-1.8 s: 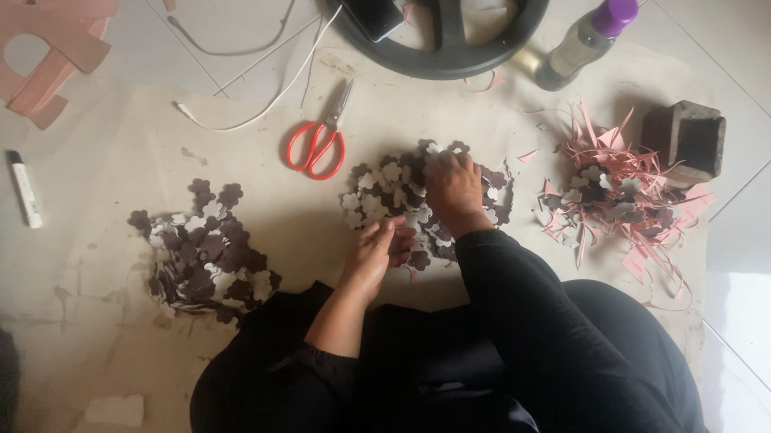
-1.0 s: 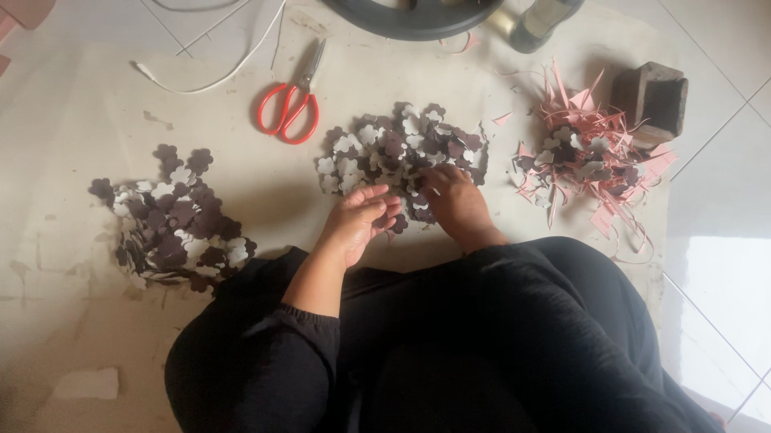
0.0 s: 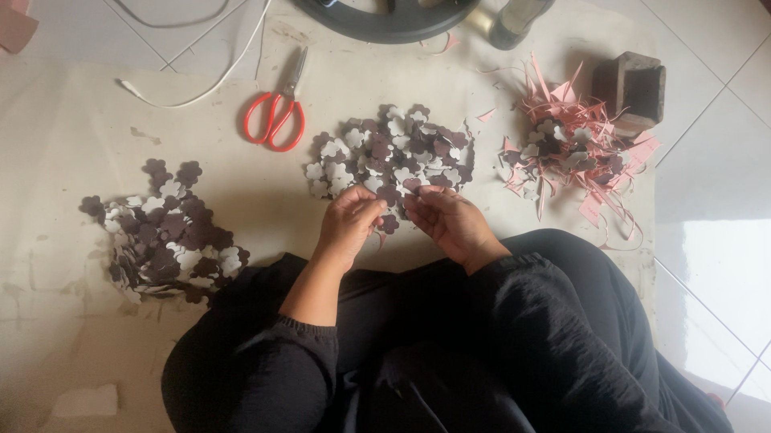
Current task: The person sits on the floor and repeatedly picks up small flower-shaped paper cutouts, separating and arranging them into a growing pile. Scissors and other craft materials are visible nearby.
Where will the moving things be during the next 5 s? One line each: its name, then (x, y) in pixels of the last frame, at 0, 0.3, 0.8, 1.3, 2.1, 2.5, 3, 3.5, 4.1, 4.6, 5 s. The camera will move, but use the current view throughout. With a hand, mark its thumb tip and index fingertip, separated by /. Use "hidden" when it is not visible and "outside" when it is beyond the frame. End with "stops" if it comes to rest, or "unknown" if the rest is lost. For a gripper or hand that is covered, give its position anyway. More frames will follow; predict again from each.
torn brown paper scrap: (411, 185) (406, 187) (553, 178) (723, 169) stops
small stack of paper flowers: (384, 196) (379, 193) (385, 200) (384, 197) (368, 208) (359, 208) (389, 198) (380, 196) (355, 198) (351, 203) (339, 201)
left hand: (383, 203)/(377, 204) (375, 201)/(365, 204) (381, 206)/(375, 208) (382, 203)/(383, 205) (355, 187)/(373, 194) (356, 191)/(356, 192) (379, 198)/(383, 200) (378, 201)/(378, 199) (356, 194)/(353, 184) (351, 191)/(346, 183) (339, 188)/(333, 182)
right hand: (427, 190)/(417, 188) (421, 190)/(416, 190) (509, 151)/(501, 151) (395, 191)/(392, 191) (377, 212)/(382, 209) (421, 185)/(433, 171) (402, 198)/(402, 191) (399, 183)/(391, 189) (407, 194)/(406, 186) (424, 167)/(410, 162) (562, 152)/(549, 150)

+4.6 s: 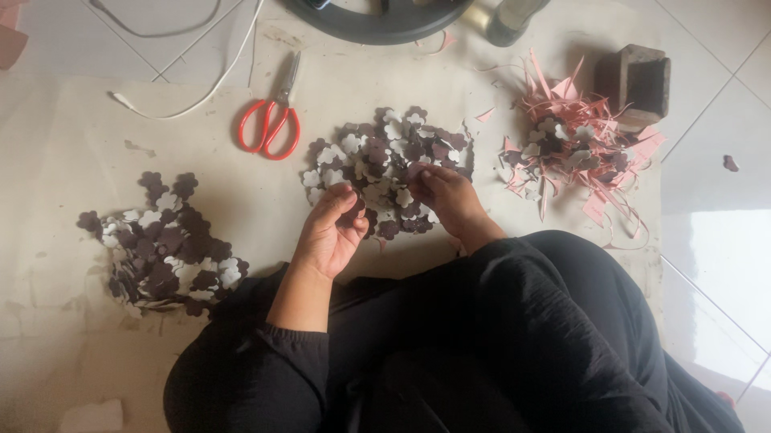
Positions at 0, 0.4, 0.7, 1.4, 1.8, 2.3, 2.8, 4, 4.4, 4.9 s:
small stack of paper flowers: (349, 210) (337, 209) (334, 211) (383, 198) (372, 196) (376, 195) (381, 200) (375, 184) (380, 193) (333, 208)
left hand: (350, 198)/(344, 190) (337, 195)/(331, 189) (331, 198)/(330, 192) (380, 205)/(377, 199) (368, 199)/(371, 200) (376, 201)/(370, 197) (366, 208)/(373, 203) (373, 197)/(367, 192) (376, 201)/(375, 196) (350, 198)/(370, 195)
right hand: (423, 170)/(409, 164) (564, 150)/(551, 149) (401, 202)/(403, 180) (403, 197)/(399, 191) (393, 199)/(397, 194) (395, 191)/(390, 193) (403, 194)/(393, 198) (583, 151)/(578, 146) (395, 187)/(392, 180) (345, 230)/(344, 212)

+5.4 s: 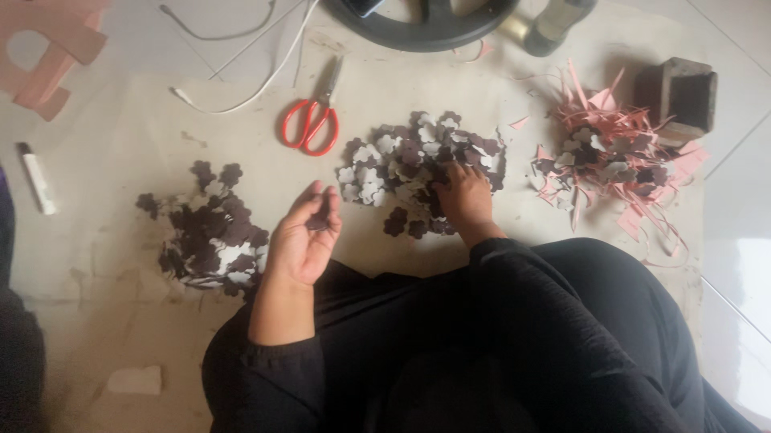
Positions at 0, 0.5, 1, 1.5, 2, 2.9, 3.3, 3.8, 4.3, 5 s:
small stack of paper flowers: (318, 216) (196, 223) hidden hidden hidden hidden hidden hidden hidden hidden
bunch of brown paper flowers: hidden hidden (437, 198) (420, 203) (414, 204) (405, 209) (417, 198) (411, 200) (387, 203) (409, 201)
left hand: (316, 200)/(317, 187) (213, 206)/(187, 196) (436, 212)/(447, 199) (409, 209)/(411, 203) (406, 210)/(414, 193) (406, 198)/(408, 196) (418, 204)/(418, 205) (410, 207)/(410, 213) (383, 203)/(379, 191) (407, 201)/(405, 198)
right hand: (436, 182)/(446, 160) (459, 181)/(452, 173) (446, 203)/(443, 202) (440, 206)/(433, 194) (424, 207)/(424, 201) (467, 190)/(469, 181) (431, 199)/(425, 195) (462, 175)/(450, 179) (433, 216)/(442, 199) (423, 199)/(419, 193)

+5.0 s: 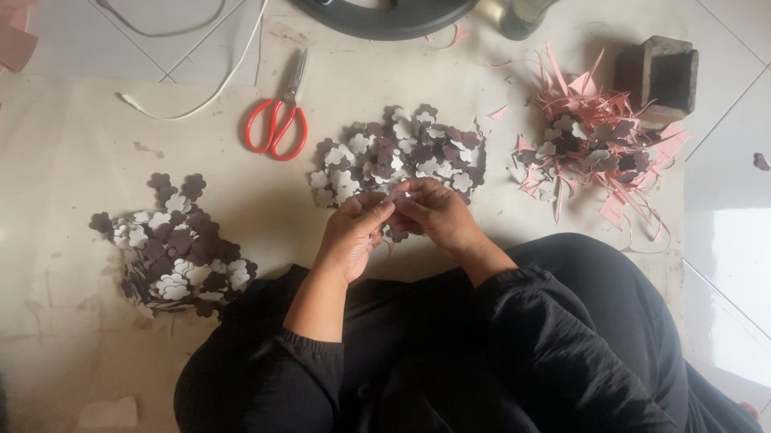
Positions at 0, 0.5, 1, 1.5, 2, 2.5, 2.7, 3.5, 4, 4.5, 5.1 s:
bunch of brown paper flowers: (388, 202) (375, 211) (369, 217) (355, 210) (352, 214) (377, 214) (383, 215) (399, 205) (397, 198) (399, 203) (364, 214)
left hand: (386, 203)/(384, 199) (367, 194)/(380, 200) (358, 195)/(378, 195) (349, 190)/(357, 189) (355, 191)/(356, 189) (372, 195)/(378, 187) (389, 199)/(394, 195) (399, 204)/(403, 204) (390, 199)/(395, 199) (395, 204)/(396, 204) (355, 188)/(369, 194)
right hand: (403, 199)/(398, 193) (405, 190)/(398, 195) (375, 223)/(384, 207) unknown

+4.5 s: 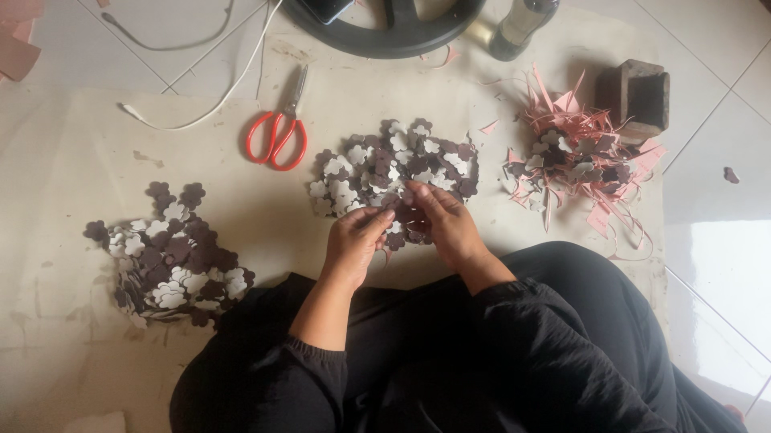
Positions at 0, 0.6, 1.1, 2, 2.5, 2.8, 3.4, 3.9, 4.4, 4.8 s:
bunch of brown paper flowers: (395, 213) (360, 224) (371, 225) (390, 214) (386, 209) (373, 213) (385, 212) (370, 209) (359, 220) (380, 212)
left hand: (391, 213)/(392, 214) (352, 198)/(366, 205) (371, 202)/(369, 205) (390, 217)/(392, 227) (386, 208)/(384, 220) (371, 199)/(381, 213) (384, 214)/(385, 217) (369, 199)/(367, 208) (357, 208)/(359, 206) (376, 204)/(381, 213)
right hand: (418, 200)/(408, 190) (397, 217)/(401, 213) (395, 236)/(407, 226) (404, 201)/(397, 213) (401, 210)/(394, 200) (398, 213)/(392, 200) (402, 203)/(394, 207) (390, 229)/(393, 209) (399, 215)/(397, 204) (393, 213)/(391, 208)

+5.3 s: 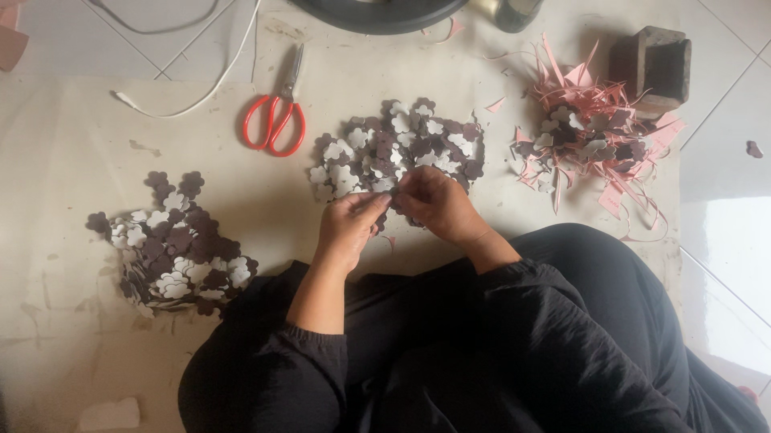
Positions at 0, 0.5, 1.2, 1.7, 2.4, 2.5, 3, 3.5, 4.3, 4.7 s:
bunch of brown paper flowers: (390, 196) (387, 198) (382, 205) (363, 199) (375, 215) (317, 204) hidden hidden hidden hidden
dark paper flower cutouts: hidden hidden hidden hidden hidden hidden (434, 193) (428, 193) (415, 199) (402, 199)
left hand: (384, 198)/(386, 201) (379, 198)/(384, 197) (379, 191)/(388, 189) (360, 193)/(361, 171) (369, 200)/(371, 192) (329, 194)/(327, 185) (147, 253)/(128, 257) (375, 203)/(375, 190) (401, 213)/(418, 183) (398, 204)/(410, 179)
right hand: (401, 198)/(403, 188) (398, 196)/(395, 193) (392, 205)/(400, 194) (386, 218)/(385, 188) (389, 219)/(394, 208) (409, 200)/(410, 191) (427, 189)/(431, 168) (413, 197)/(421, 182) (411, 192)/(426, 170) (418, 190)/(422, 181)

